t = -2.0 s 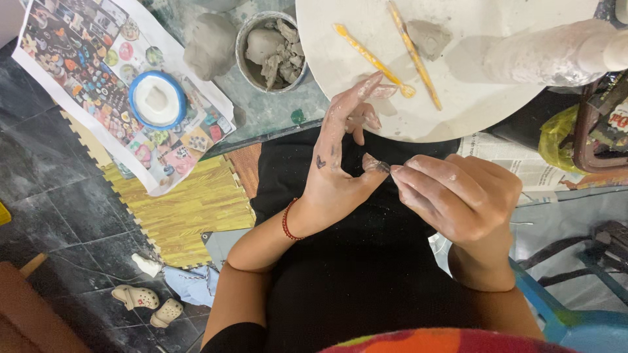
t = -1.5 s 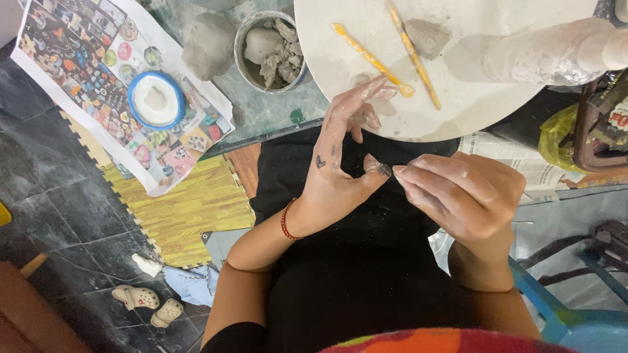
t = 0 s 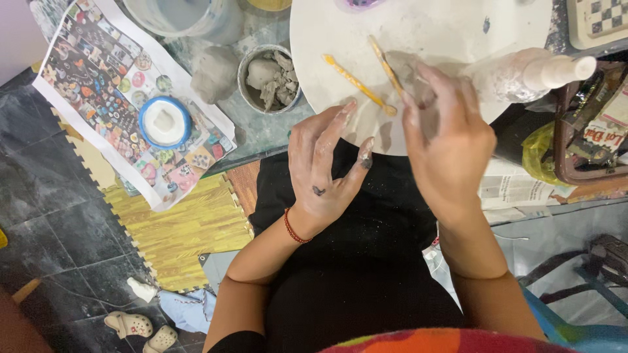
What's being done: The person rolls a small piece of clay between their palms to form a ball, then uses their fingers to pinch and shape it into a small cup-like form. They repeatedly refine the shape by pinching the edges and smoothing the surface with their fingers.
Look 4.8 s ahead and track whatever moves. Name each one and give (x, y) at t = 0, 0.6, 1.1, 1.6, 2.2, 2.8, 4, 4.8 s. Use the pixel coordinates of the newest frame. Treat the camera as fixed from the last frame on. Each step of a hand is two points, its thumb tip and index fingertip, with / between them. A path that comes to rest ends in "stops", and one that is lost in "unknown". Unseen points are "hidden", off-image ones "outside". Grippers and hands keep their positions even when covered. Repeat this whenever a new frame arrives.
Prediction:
clay-smeared white spray bottle: (525, 76) (525, 76) (525, 76) (525, 76) (525, 76) (525, 76) (525, 76) (539, 88)
small piece of grey clay: hidden hidden hidden hidden (367, 134) (356, 162) hidden (356, 147)
left hand: (367, 141)/(347, 107) (353, 136)/(339, 112) (352, 146)/(338, 118) (351, 148)/(337, 123) (356, 158)/(338, 132) (358, 168)/(344, 152) (356, 163)/(351, 147) (351, 154)/(367, 147)
right hand: (409, 96)/(422, 65) (404, 66)/(408, 53) (410, 83)/(414, 76) (419, 81)/(422, 76) (369, 134)/(372, 127) (387, 184)/(365, 162) (413, 210)/(366, 165) (471, 112)/(607, 92)

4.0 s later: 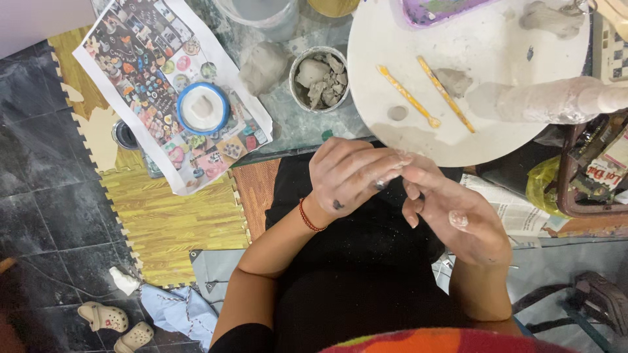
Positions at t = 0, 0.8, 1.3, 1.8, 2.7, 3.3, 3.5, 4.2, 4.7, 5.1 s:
clay-smeared white spray bottle: (561, 101) (567, 120) (449, 205) (460, 192) (471, 186) (545, 189) (593, 161) (610, 75) outside outside
small piece of grey clay: hidden (401, 156) (400, 158) (404, 161) (406, 160) (405, 163) (403, 166) (431, 177) (427, 189) (429, 186)
left hand: (399, 171)/(401, 155) (396, 162)/(410, 157) (393, 170)/(401, 159) (396, 173)/(404, 156) (399, 172)/(407, 157) (398, 174)/(408, 160) (398, 175)/(405, 162) (427, 182)/(432, 173) (425, 195)/(430, 186) (416, 195)/(429, 185)
right hand: (456, 219)/(409, 174) (509, 135)/outside (431, 211)/(488, 172) (435, 177)/(481, 174) (446, 165)/(494, 162) (538, 157)/outside (582, 157)/outside (574, 90)/outside (420, 195)/(432, 176) (418, 198)/(442, 181)

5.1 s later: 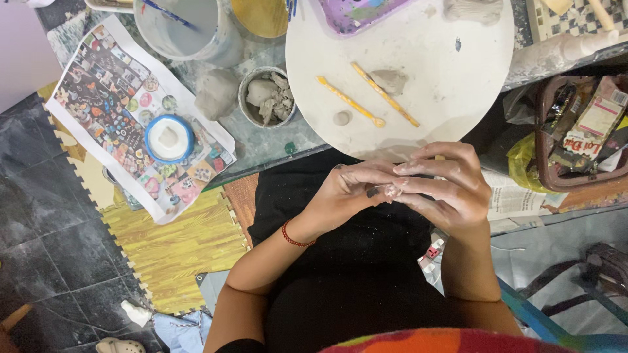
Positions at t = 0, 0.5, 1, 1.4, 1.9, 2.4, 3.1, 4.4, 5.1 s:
right hand: (387, 197)/(403, 178) (392, 183)/(405, 173) (393, 182)/(405, 174) (391, 188)/(402, 182) (390, 187)/(402, 184) (390, 190)/(400, 174) (397, 184)/(408, 170) (392, 201)/(401, 176) (389, 187)/(398, 168)

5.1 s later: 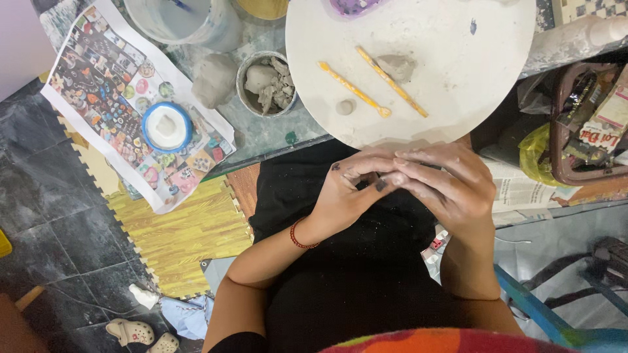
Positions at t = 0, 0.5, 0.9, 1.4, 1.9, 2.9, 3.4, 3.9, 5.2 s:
left hand: (399, 183)/(402, 171) (400, 190)/(410, 178) (406, 193)/(414, 173) (401, 185)/(404, 168) (396, 168)/(396, 129) (270, 92)/(349, 34) (282, 94)/(357, 35) (268, 103)/(328, 49) (277, 108)/(356, 51)
right hand: (394, 181)/(404, 161) (395, 188)/(410, 174) (407, 174)/(421, 168) (404, 182)/(400, 162) (408, 158)/(416, 153) (393, 196)/(398, 150) (387, 201)/(389, 144) (363, 234)/(357, 171) (365, 229)/(366, 183)

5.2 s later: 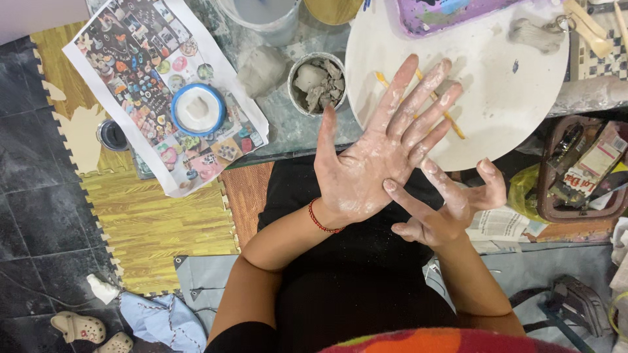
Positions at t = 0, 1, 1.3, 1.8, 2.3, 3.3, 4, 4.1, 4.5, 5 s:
small piece of grey clay: hidden (386, 200) (389, 202) (377, 196) (379, 211) hidden hidden (388, 216) (389, 214) (391, 211)
left hand: (322, 102)/(412, 61) (339, 106)/(422, 76) (347, 114)/(426, 84) (332, 109)/(402, 69) (370, 107)/(456, 94) (379, 107)/(466, 108) (384, 111)/(475, 110) (383, 113)/(472, 112) (384, 111)/(474, 112) (375, 116)/(467, 113)
right hand: (389, 230)/(391, 187) (382, 209)/(392, 199) (390, 211)/(395, 202) (383, 220)/(389, 204) (385, 252)/(432, 196) (400, 252)/(396, 191) (398, 256)/(395, 192) (398, 258)/(396, 190) (400, 250)/(450, 179) (406, 243)/(426, 184)

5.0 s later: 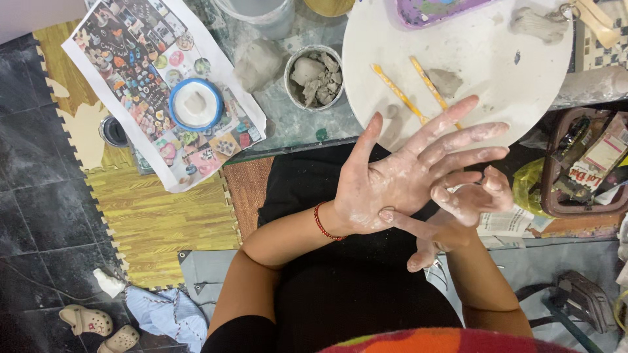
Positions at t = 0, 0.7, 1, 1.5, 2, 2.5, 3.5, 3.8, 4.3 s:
small piece of grey clay: (389, 209) (382, 203) (381, 200) (388, 198) (395, 197) (383, 200) (443, 207) (442, 211) hidden
left hand: (371, 113)/(465, 108) (345, 114)/(437, 88) (357, 105)/(441, 83) (334, 124)/(426, 87) (339, 117)/(432, 82) (346, 124)/(430, 100) (425, 215)/(435, 199) (413, 218)/(435, 199) (412, 209)/(430, 208)
right hand: (404, 240)/(425, 181) (410, 255)/(383, 207) (416, 237)/(398, 210) (399, 249)/(393, 206) (408, 230)/(399, 197) (385, 207)/(396, 202) (425, 216)/(448, 202) (425, 219)/(441, 209) (429, 217)/(435, 202)

